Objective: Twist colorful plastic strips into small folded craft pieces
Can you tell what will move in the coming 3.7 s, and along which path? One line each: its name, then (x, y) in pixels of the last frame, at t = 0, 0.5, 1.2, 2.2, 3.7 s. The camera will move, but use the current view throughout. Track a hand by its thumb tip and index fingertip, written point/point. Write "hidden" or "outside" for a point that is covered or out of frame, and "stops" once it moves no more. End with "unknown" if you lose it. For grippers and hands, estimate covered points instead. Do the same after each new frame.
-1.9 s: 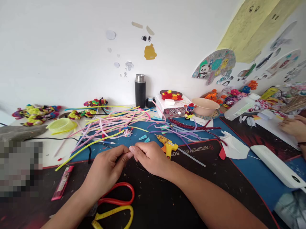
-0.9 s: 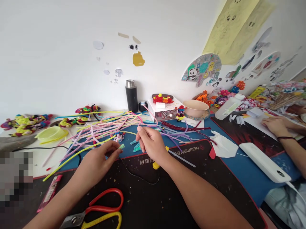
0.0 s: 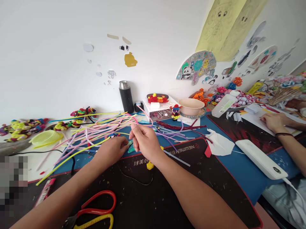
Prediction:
left hand: (127, 144)/(126, 147) (127, 149)/(127, 148) (126, 143)/(125, 146) (109, 129)/(109, 129) (119, 119)/(118, 115)
right hand: (130, 121)/(131, 138) (129, 121)/(131, 139) (128, 123)/(129, 140) (128, 124)/(130, 142) (108, 151)/(118, 163)

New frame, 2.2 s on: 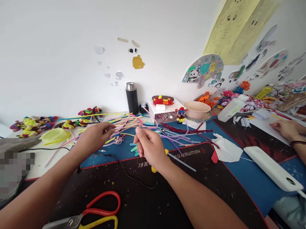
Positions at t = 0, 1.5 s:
left hand: (115, 129)/(114, 130) (124, 119)/(123, 116)
right hand: (136, 125)/(136, 143) (116, 151)/(124, 164)

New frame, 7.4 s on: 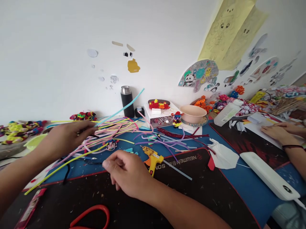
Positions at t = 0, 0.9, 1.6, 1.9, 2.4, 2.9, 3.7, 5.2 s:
light blue pipe cleaner: (120, 111) (127, 149) (128, 151) (118, 153) (101, 158) (102, 156) (99, 174) (94, 174)
black pipe cleaner: hidden (88, 125) (79, 133) stops
left hand: (95, 126)/(95, 129) (95, 111)/(92, 116) (111, 159)/(113, 150) (87, 165)/(103, 152) (92, 161)/(102, 155) (92, 154)/(99, 153) (85, 154)/(93, 159) (97, 167)/(102, 178)
right hand: (99, 164)/(104, 170) (126, 138)/(119, 157) (123, 138)/(114, 160) (125, 135)/(112, 151) (118, 141)/(110, 155) (103, 157)/(110, 158) (96, 166)/(104, 173) (86, 202)/(101, 202)

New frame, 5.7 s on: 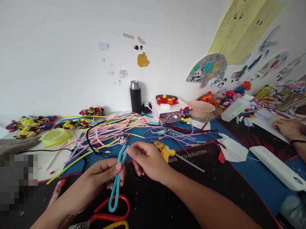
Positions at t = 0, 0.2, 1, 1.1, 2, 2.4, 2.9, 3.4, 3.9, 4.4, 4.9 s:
light blue pipe cleaner: (117, 178) (120, 181) (124, 182) (126, 178) (131, 152) (133, 148) (133, 150) (133, 150) (133, 155) (128, 174) (126, 172)
left hand: (124, 164)/(121, 182) (128, 165)/(127, 180) (131, 169)/(130, 183) (130, 170)/(130, 182) (127, 159)/(125, 177) (124, 159)/(124, 165) (125, 163)/(128, 159) (127, 166)/(130, 162) (131, 171)/(133, 174) (130, 164)/(130, 173) (128, 163)/(125, 165)
right hand: (125, 148)/(128, 156) (121, 154)/(126, 160) (116, 160)/(126, 166) (118, 157)/(127, 165) (137, 134)/(143, 146) (139, 132)/(146, 144) (139, 132)/(146, 144) (139, 133)/(144, 144) (136, 135)/(141, 146) (122, 152)/(133, 158) (120, 156)/(124, 160)

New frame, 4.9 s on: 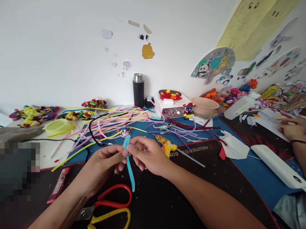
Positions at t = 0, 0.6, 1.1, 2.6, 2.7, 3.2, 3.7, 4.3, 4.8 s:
light blue pipe cleaner: (129, 163) (111, 141) (110, 140) (110, 143) (109, 143) (111, 143) (118, 145) (123, 152) (120, 157)
left hand: (132, 154)/(128, 156) (109, 135)/(103, 139) (109, 134)/(103, 138) (97, 132)/(86, 134) (95, 134)/(87, 137) (93, 132)/(88, 132) (97, 138)/(97, 133) (107, 143)/(108, 139) (110, 143)/(110, 140)
right hand: (124, 148)/(127, 152) (124, 146)/(124, 163) (123, 149)/(131, 163) (125, 146)/(135, 159) (125, 147)/(136, 159) (126, 144)/(130, 160) (122, 151)/(124, 150) (121, 156)/(119, 148) (121, 159)/(116, 156)

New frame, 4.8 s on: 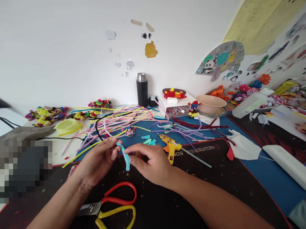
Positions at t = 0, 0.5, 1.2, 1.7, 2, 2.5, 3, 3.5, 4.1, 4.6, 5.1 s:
light blue pipe cleaner: (125, 156) (126, 151) (124, 154) (124, 154) (123, 152) (126, 150) (125, 157) (124, 160) (123, 164) (121, 157) (125, 155)
left hand: (115, 142)/(115, 139) (121, 141)/(116, 141) (123, 144)/(117, 146) (121, 142)/(117, 144) (118, 140)/(115, 140) (123, 142)/(118, 145) (125, 148)/(119, 153) (124, 151)/(120, 153) (124, 152)/(118, 153) (120, 144)/(116, 142) (125, 143)/(119, 142)
right hand: (126, 157)/(121, 154) (126, 153)/(127, 157) (119, 163)/(130, 166) (120, 161)/(128, 162) (118, 165)/(126, 160) (119, 162)/(132, 163) (117, 176)/(131, 169) (118, 181)/(127, 175) (119, 182)/(126, 177) (121, 155)/(128, 158) (118, 170)/(125, 162)

